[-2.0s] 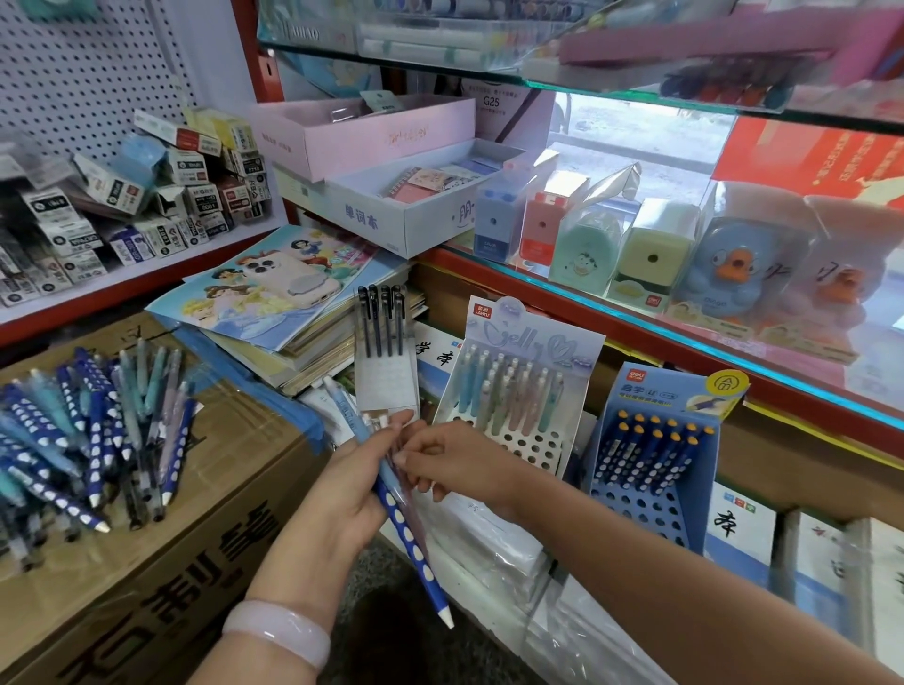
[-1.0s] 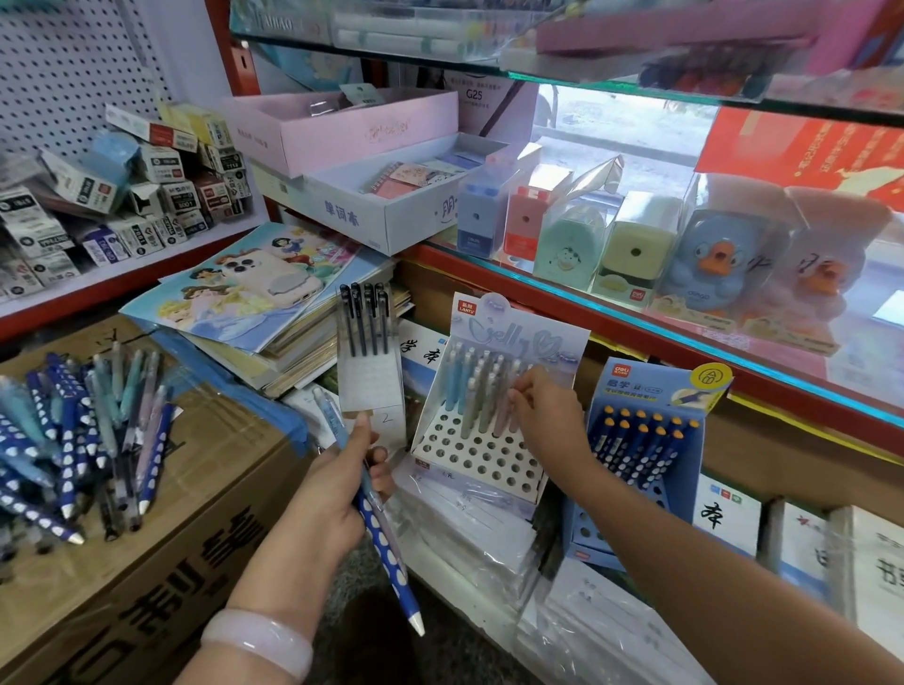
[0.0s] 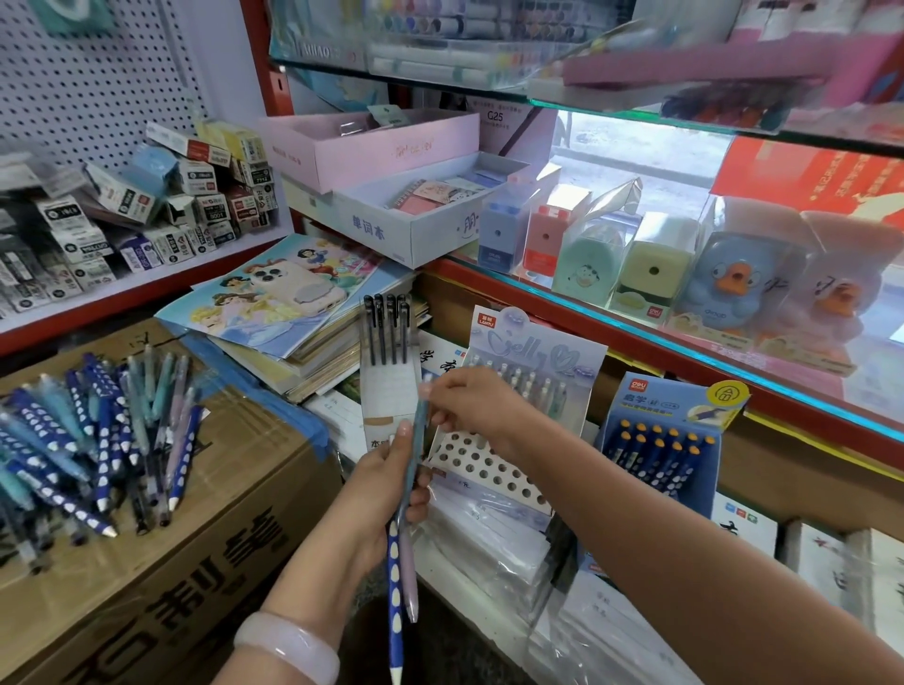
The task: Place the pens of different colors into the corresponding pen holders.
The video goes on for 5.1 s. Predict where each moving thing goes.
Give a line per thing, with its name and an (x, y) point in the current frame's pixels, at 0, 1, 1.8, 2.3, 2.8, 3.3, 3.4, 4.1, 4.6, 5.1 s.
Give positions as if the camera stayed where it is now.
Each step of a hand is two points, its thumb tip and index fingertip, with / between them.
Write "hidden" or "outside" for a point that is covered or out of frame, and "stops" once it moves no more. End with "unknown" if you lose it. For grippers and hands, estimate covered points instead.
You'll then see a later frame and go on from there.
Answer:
blue dotted pen: (394, 600) (401, 572) (410, 562) (422, 555) (410, 572) (414, 520) (421, 513) (429, 481) (470, 511) (749, 468)
light blue pen: (415, 445) (479, 393) stops
pink pen: (408, 568) (405, 545) (399, 509) (403, 485) (546, 407) (537, 420) stops
left hand: (414, 419)/(427, 449) (393, 464)/(394, 448) (382, 427)/(400, 418) (397, 424)/(421, 418) (371, 455)/(380, 461) (378, 485)/(377, 453) (378, 482)/(387, 448) (372, 437)/(380, 420) (456, 436)/(452, 406) (502, 502)/(502, 447)
right hand: (418, 385)/(421, 402) (472, 360)/(474, 360) (439, 383)/(439, 380) (397, 459)/(395, 470) (554, 389)/(554, 390) (546, 405)/(545, 410) (543, 413)/(540, 418) (490, 435)/(477, 445) (450, 491)/(456, 487) (739, 459)/(760, 476)

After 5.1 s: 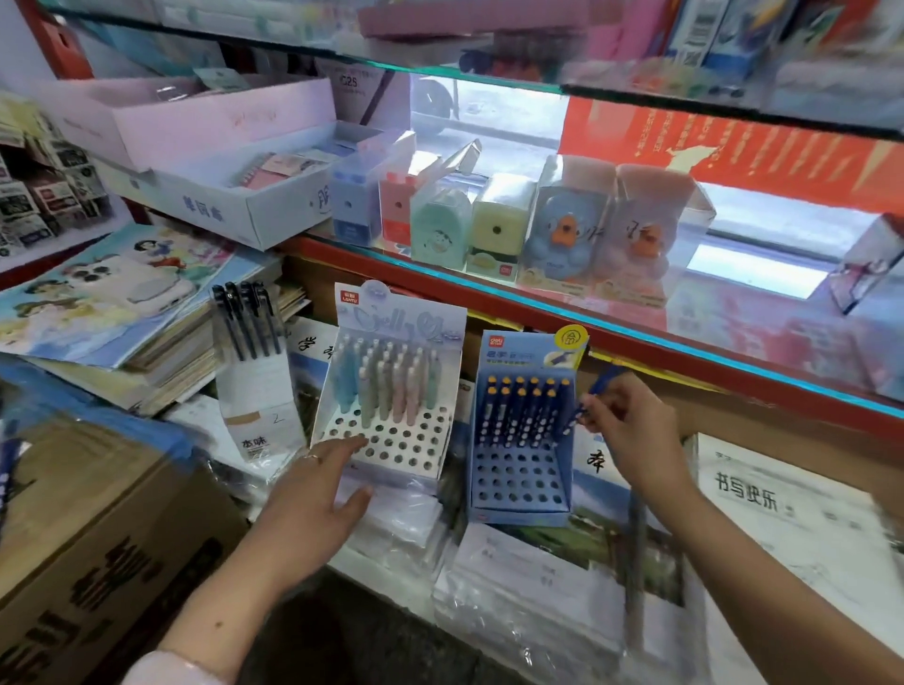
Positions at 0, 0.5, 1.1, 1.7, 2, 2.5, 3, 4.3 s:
blue dotted pen: (590, 400) (564, 408) (562, 414) (560, 417) hidden hidden hidden hidden
left hand: (372, 476)/(370, 422) (392, 478)/(388, 423) (394, 480)/(393, 426) (393, 485)/(392, 429) (376, 454)/(373, 394) outside outside outside
right hand: (583, 394)/(599, 406) (560, 403)/(569, 408) (556, 402)/(571, 414) (560, 396)/(569, 389) (473, 332)/(480, 299) (48, 390)/(62, 335) outside outside

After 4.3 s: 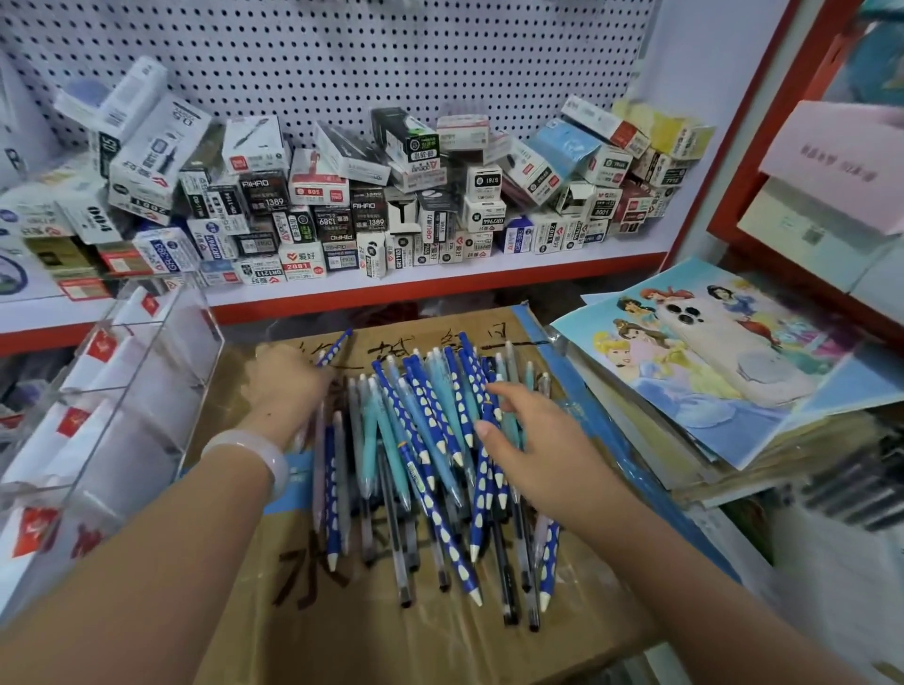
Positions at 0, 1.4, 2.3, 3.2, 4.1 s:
bunch of assorted pens: (322, 410) (335, 473) (280, 468) outside (887, 658)
black gel pen: hidden hidden (300, 441) outside outside
teal pen: hidden hidden hidden outside (854, 548)
left hand: (338, 362)/(309, 390) (380, 435)/(357, 467) (317, 459)/(314, 465) outside (854, 572)/(873, 603)
right hand: (474, 414)/(478, 370) (454, 434)/(462, 390) (489, 453)/(489, 409) outside outside

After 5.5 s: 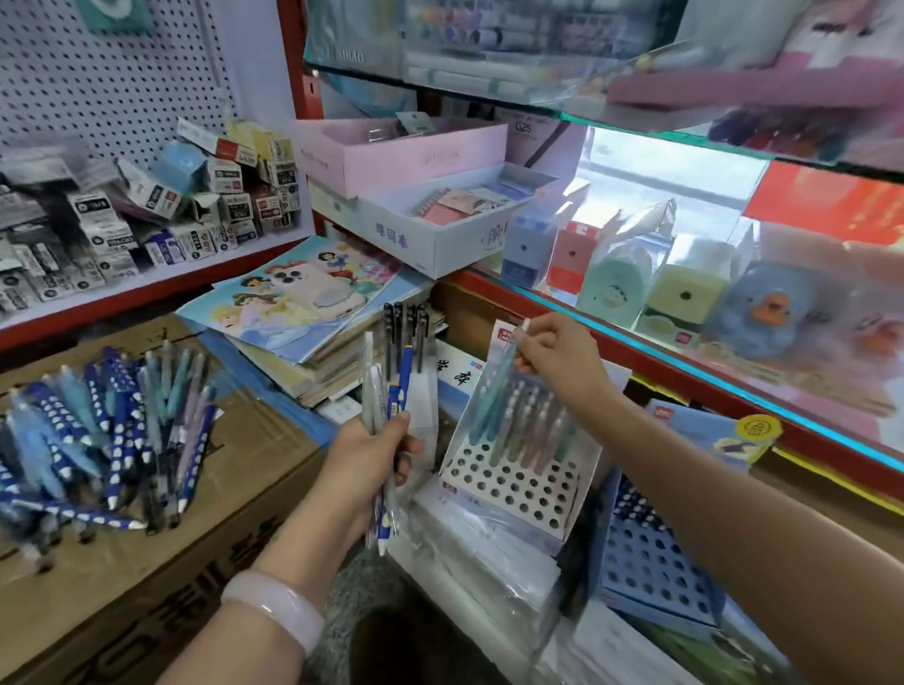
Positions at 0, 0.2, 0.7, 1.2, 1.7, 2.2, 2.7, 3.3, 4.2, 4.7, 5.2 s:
bunch of assorted pens: (384, 445) (401, 436) (461, 435) (458, 428) (452, 430) (452, 431) (452, 432) (451, 433) (452, 438) (455, 450) (472, 470)
teal pen: (497, 384) (517, 405) (584, 422) (587, 431) (589, 430) (594, 429) (592, 428) (592, 431) (589, 435) (591, 438) (593, 441)
blue dotted pen: (394, 431) (416, 408) (481, 406) (477, 402) (471, 405) (471, 404) (473, 408) (472, 408) (473, 410) (501, 406) (650, 407)
blue dotted pen: hidden hidden hidden hidden hidden hidden hidden hidden hidden (481, 421) (493, 463)
left hand: (403, 412)/(412, 429) (418, 417)/(425, 420) (481, 410)/(482, 411) (478, 403)/(478, 402) (473, 406)/(472, 402) (472, 407)/(472, 404) (472, 409)/(473, 405) (471, 411)/(472, 407) (473, 415)/(476, 410) (495, 426)/(501, 430) (509, 435)/(511, 447)
right hand: (518, 332)/(519, 331) (536, 342)/(537, 338) (585, 381)/(592, 379) (594, 386)/(593, 386) (598, 382)/(607, 386) (605, 384)/(607, 387) (607, 383)/(608, 387) (612, 386)/(613, 392) (606, 391)/(596, 397) (517, 372)/(508, 390) (673, 372)/(660, 383)

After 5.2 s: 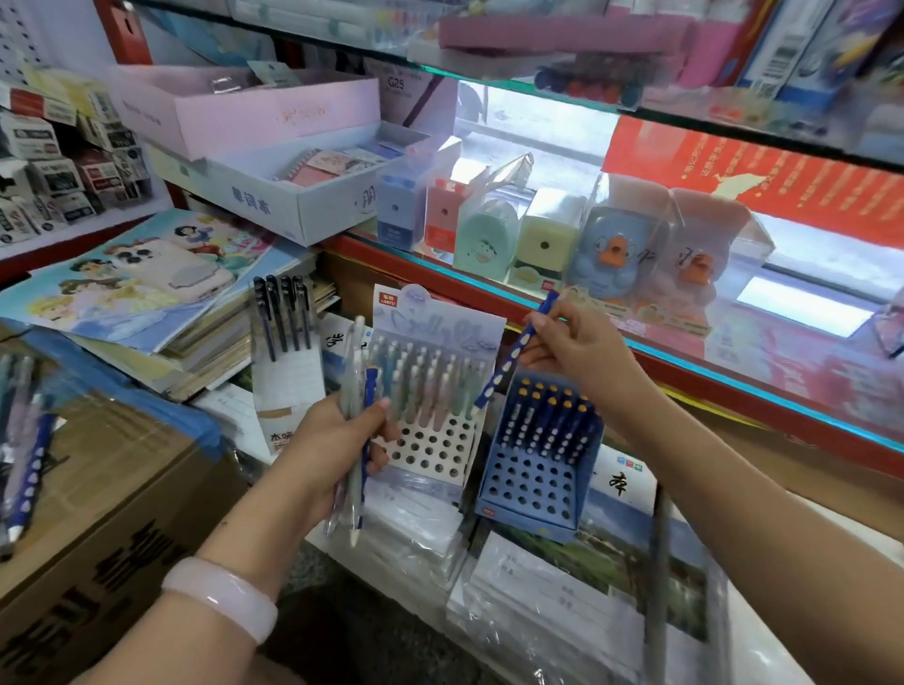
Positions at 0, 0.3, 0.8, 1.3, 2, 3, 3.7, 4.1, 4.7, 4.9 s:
bunch of assorted pens: (353, 435) (375, 436) (372, 443) (375, 445) (375, 451) (374, 452) (383, 456) (320, 431) stops
blue dotted pen: (514, 350) (566, 410) (519, 418) (512, 430) hidden (517, 419) (517, 419) hidden hidden hidden
blue dotted pen: (366, 424) (387, 429) (390, 431) (396, 438) (471, 405) (531, 432) (530, 421) hidden hidden hidden
pink pen: hidden hidden hidden hidden hidden hidden (409, 417) (456, 378) (428, 397) (424, 406)
left hand: (388, 396)/(391, 407) (406, 392)/(406, 412) (396, 417)/(407, 417) (409, 413)/(415, 413) (405, 414)/(416, 415) (405, 427)/(413, 419) (420, 428)/(437, 419) (342, 408)/(345, 405) (342, 380)/(349, 402) (342, 381)/(347, 400)
right hand: (533, 316)/(525, 328) (573, 393)/(574, 400) (520, 401)/(526, 408) (513, 411)/(523, 422) (504, 362)/(494, 374) (529, 420)/(539, 429) (418, 398)/(413, 414) (490, 349)/(487, 354) (435, 370)/(438, 377) (432, 387)/(432, 393)

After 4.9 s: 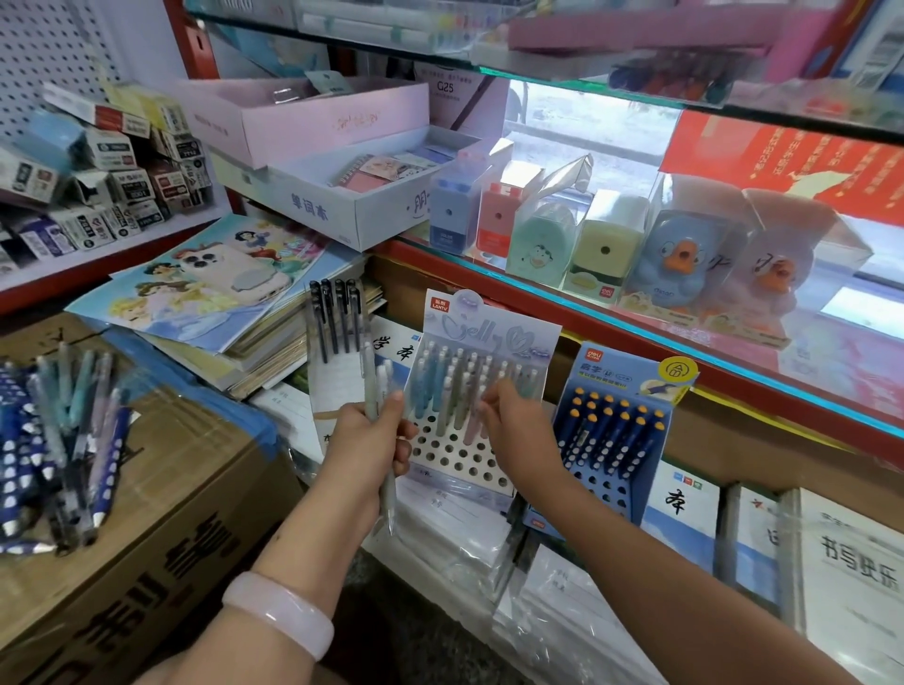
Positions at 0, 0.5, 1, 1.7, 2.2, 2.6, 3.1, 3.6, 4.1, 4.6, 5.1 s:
bunch of assorted pens: (380, 438) (403, 452) (377, 442) (388, 431) (420, 425) hidden hidden hidden hidden hidden hidden
pink pen: hidden (437, 400) (508, 385) (491, 419) (490, 421) (489, 422) hidden hidden hidden hidden hidden
pale grey pen: hidden hidden hidden hidden (434, 400) (441, 395) (463, 401) (462, 405) (460, 410) (458, 416) hidden
pale grey pen: hidden hidden hidden hidden hidden (380, 389) (370, 382) (373, 382) (422, 394) (449, 401) (441, 419)
left hand: (400, 387)/(404, 407) (428, 395)/(438, 411) (395, 399)/(402, 415) (399, 411)/(413, 401) (430, 422)/(452, 417) (383, 414)/(403, 407) (367, 406)/(389, 410) (372, 405)/(394, 409) (417, 427)/(439, 424) (374, 424)/(349, 379) (366, 432)/(345, 386)
right hand: (485, 395)/(484, 401) (448, 382)/(437, 401) (537, 343)/(533, 352) (494, 407)/(496, 410) (451, 370)/(443, 391) (478, 350)/(475, 354) (475, 367)/(478, 365) (466, 378)/(468, 380) (438, 352)/(428, 363) (458, 369)/(457, 365) (441, 397)/(443, 397)

